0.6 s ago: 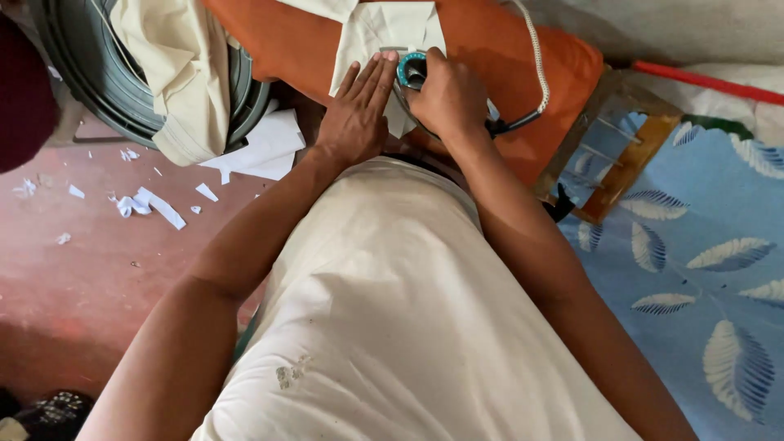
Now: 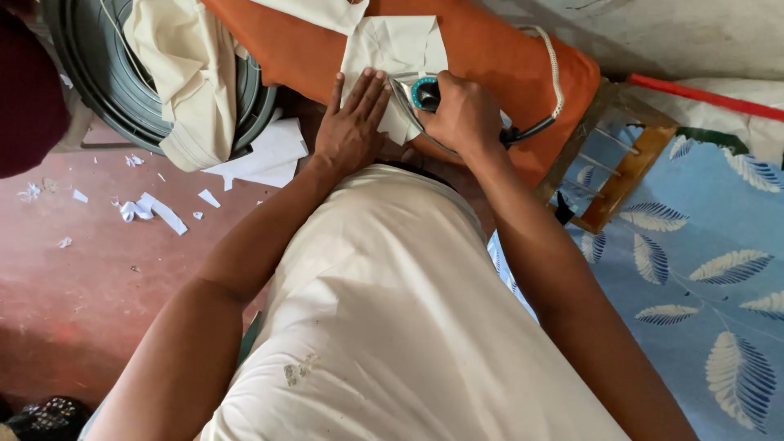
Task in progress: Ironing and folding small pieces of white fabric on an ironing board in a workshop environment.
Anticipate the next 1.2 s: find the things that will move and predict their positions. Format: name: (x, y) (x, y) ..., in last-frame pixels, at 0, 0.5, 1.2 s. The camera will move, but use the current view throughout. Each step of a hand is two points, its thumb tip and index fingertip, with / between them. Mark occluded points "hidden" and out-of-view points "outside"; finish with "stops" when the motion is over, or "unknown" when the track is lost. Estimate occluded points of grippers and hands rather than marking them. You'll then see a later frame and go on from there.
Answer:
steam iron with teal dial: (451, 113) (418, 87) (419, 87)
left hand: (385, 133)/(389, 85) (364, 131)/(363, 90) (359, 130)/(360, 89)
right hand: (419, 105)/(444, 99) (388, 92)/(411, 75) (388, 94)/(411, 73)

